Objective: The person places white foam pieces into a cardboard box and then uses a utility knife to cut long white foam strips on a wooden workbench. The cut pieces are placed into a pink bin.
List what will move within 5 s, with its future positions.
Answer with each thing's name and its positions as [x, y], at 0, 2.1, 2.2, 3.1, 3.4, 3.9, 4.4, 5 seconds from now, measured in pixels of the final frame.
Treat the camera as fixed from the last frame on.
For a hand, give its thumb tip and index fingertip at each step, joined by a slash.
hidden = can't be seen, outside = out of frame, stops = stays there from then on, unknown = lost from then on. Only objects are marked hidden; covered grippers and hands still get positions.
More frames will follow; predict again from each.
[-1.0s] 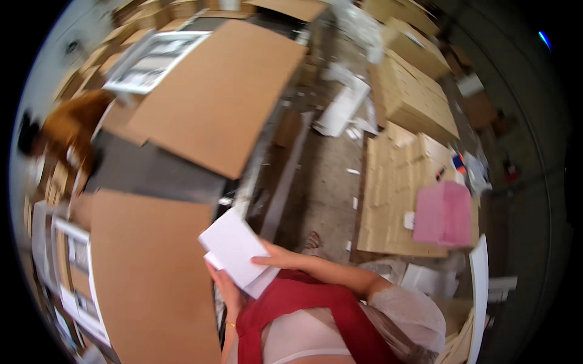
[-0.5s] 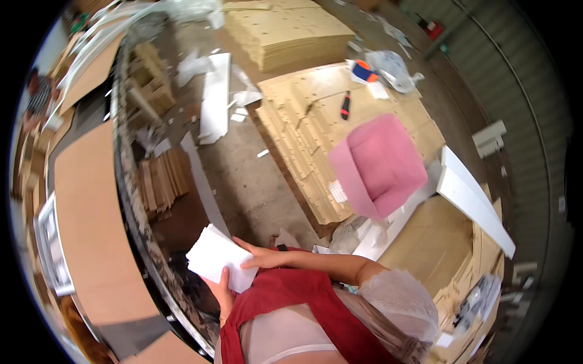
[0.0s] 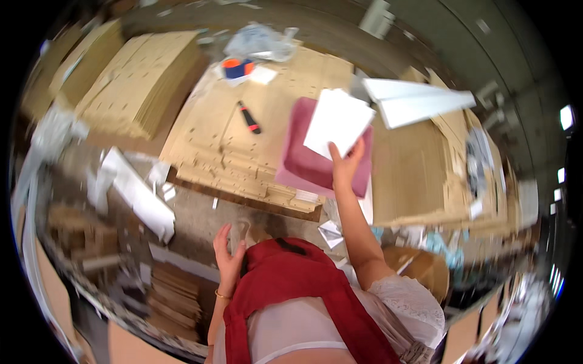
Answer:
stack of small white foam pieces: [338, 123] [321, 75] stops
pink bin: [323, 155] [328, 71] [320, 86] stops
long white foam strips: [419, 100] [406, 73] [403, 78] [307, 125] [281, 135] [244, 118] [228, 135] [279, 149]
left hand: [246, 244]/[233, 227] [328, 65]/[322, 53] [334, 53]/[325, 40] [132, 132]/[144, 112] [122, 124]/[134, 113] [120, 115]/[128, 105] [138, 131]/[145, 109] [235, 152]/[245, 130]
right hand: [325, 149]/[350, 138] [425, 79]/[419, 75] [425, 83]/[420, 79] [394, 152]/[373, 146] [304, 151]/[338, 147] [302, 139]/[302, 122] [275, 156]/[273, 138] [284, 156]/[299, 139]

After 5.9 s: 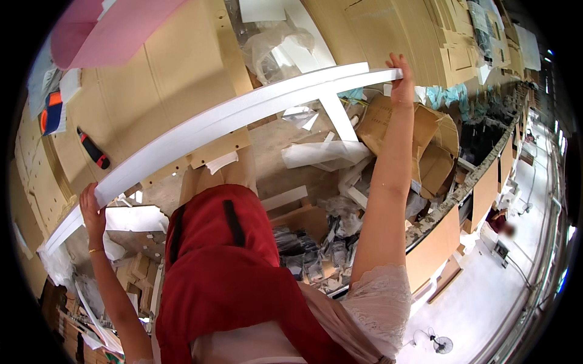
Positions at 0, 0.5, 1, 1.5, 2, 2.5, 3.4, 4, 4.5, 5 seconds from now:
long white foam strips: [200, 130] [194, 134] [121, 214] [87, 281] [100, 249] [105, 198] [108, 189] [108, 189] [107, 186] [108, 184]
left hand: [100, 204]/[94, 183] [107, 202]/[98, 182] [73, 247]/[57, 237] [65, 255]/[53, 251] [80, 256]/[68, 237] [121, 229]/[102, 194] [133, 191]/[119, 166] stops
right hand: [404, 60]/[395, 54] [377, 65]/[357, 59] [452, 122]/[416, 84] outside [161, 257]/[180, 196] [239, 91]/[259, 100] [247, 136]/[249, 107] [254, 133]/[256, 110] [254, 135]/[265, 115] [257, 105]/[270, 110]

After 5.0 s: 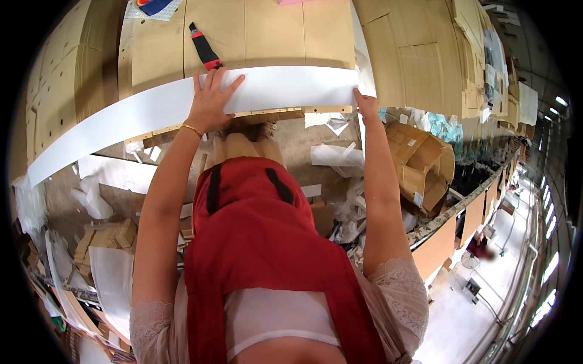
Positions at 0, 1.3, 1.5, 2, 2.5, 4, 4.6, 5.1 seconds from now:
long white foam strips: [182, 100] [157, 109] [153, 111] [198, 99] [226, 88] [210, 93] [218, 92] [213, 92]
red and black utility knife: [206, 49] [206, 49] [206, 49] [319, 47] [366, 88] [316, 80] [315, 89] [338, 87]
left hand: [230, 114]/[243, 76] [240, 115]/[250, 78] [244, 115]/[251, 77] [233, 114]/[244, 78] [217, 120]/[234, 79] [285, 110]/[293, 79] [286, 109]/[292, 79] [287, 113]/[296, 75]
right hand: [352, 90]/[354, 98] [363, 89]/[362, 91] [302, 54]/[306, 42] [313, 64]/[327, 54] [346, 94]/[350, 96] [310, 100]/[320, 80] [310, 109]/[317, 89] [327, 106]/[343, 87]

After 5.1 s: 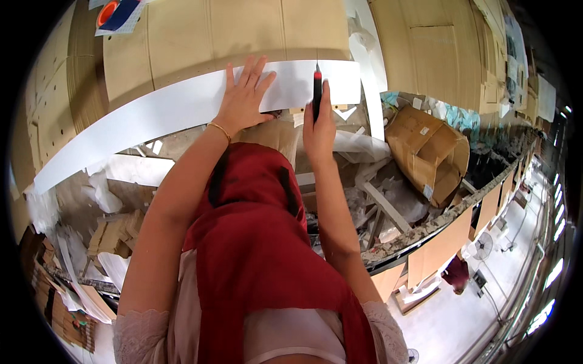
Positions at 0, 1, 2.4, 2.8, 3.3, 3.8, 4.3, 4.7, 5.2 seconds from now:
long white foam strips: [182, 106] [168, 113] [137, 127] [135, 128] [133, 127] [199, 97] [253, 88] [251, 92] [218, 100]
red and black utility knife: [317, 89] [217, 93] [149, 113] [152, 116] [194, 167] [291, 141] [343, 91] [327, 80] [326, 79]
left hand: [267, 116]/[273, 73] [217, 117]/[206, 70] [157, 135]/[143, 97] [157, 134]/[143, 98] [154, 137]/[152, 98] [231, 113]/[249, 67] [267, 108]/[282, 62] [258, 115]/[263, 65] [205, 121]/[200, 76]
right hand: [310, 109]/[328, 86] [223, 118]/[225, 87] [160, 139]/[158, 110] [163, 145]/[160, 116] [198, 187]/[206, 160] [281, 158]/[306, 138] [324, 111]/[351, 91] [309, 104]/[334, 77] [314, 102]/[335, 74]

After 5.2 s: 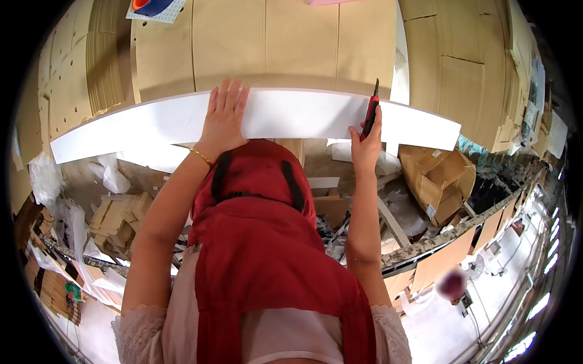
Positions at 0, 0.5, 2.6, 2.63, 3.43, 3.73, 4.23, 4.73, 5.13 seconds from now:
long white foam strips: [264, 113] [247, 112] [194, 114] [194, 114] [202, 113] [202, 113] [203, 114] [263, 115] [294, 117]
red and black utility knife: [371, 113] [272, 107] [204, 124] [205, 134] [267, 92] [266, 94] [265, 95] [349, 114] [378, 119]
left hand: [246, 129]/[250, 86] [257, 129]/[251, 84] [198, 134]/[188, 90] [197, 135]/[189, 91] [152, 72]/[146, 71] [163, 93]/[149, 72] [139, 149]/[141, 112] [193, 129]/[214, 107] [229, 139]/[249, 107]
right hand: [354, 130]/[379, 109] [266, 134]/[281, 108] [207, 156]/[209, 128] [208, 163]/[210, 135] [249, 119]/[273, 90] [249, 123]/[273, 93] [249, 121]/[273, 92] [326, 131]/[358, 113] [355, 133]/[385, 119]

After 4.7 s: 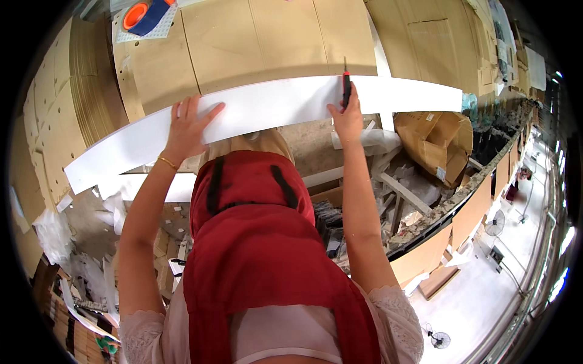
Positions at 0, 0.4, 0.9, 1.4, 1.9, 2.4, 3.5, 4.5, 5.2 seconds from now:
long white foam strips: [269, 105] [298, 100] [284, 104] [255, 108] [250, 109] [230, 111] [203, 122] [180, 130] [217, 118]
red and black utility knife: [346, 87] [372, 86] [355, 89] [334, 83] [336, 81] [207, 112] [245, 94] [158, 144] [288, 134]
left hand: [202, 134]/[222, 105] [241, 135]/[255, 99] [206, 142]/[215, 102] [187, 151]/[190, 112] [189, 145]/[184, 104] [192, 150]/[184, 100] [157, 164]/[132, 129] [159, 160]/[145, 119] [193, 144]/[186, 104]
right hand: [330, 108]/[353, 84] [355, 105]/[378, 85] [340, 109]/[361, 88] [319, 105]/[339, 82] [321, 103]/[342, 78] [214, 137]/[216, 112] [238, 118]/[249, 86] [167, 166]/[162, 139] [273, 152]/[295, 135]

